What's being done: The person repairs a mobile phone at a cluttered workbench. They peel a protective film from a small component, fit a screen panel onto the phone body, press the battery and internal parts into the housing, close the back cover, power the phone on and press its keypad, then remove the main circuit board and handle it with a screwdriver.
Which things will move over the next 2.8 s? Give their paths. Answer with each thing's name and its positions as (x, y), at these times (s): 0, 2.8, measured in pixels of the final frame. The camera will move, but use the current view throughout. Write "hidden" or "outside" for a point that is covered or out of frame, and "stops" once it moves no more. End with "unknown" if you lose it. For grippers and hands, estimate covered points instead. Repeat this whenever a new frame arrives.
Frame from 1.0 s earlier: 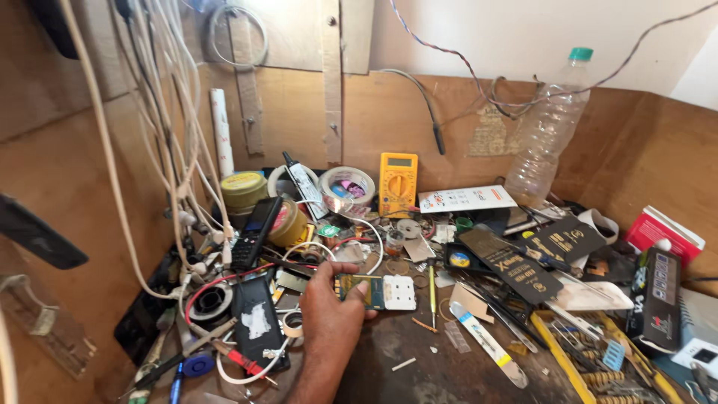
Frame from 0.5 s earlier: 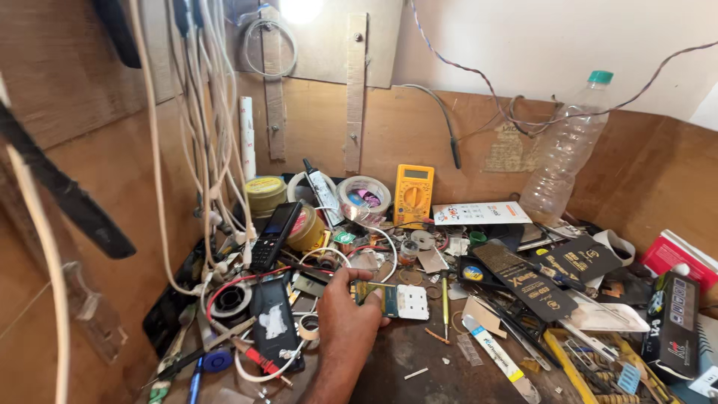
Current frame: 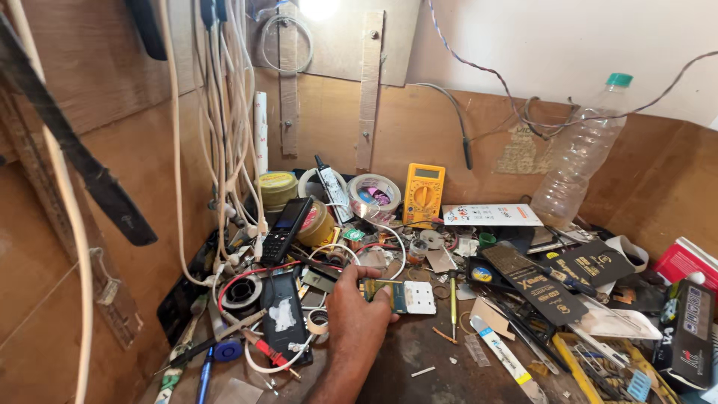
phone circuit board with white keypad: (399, 296) (398, 281)

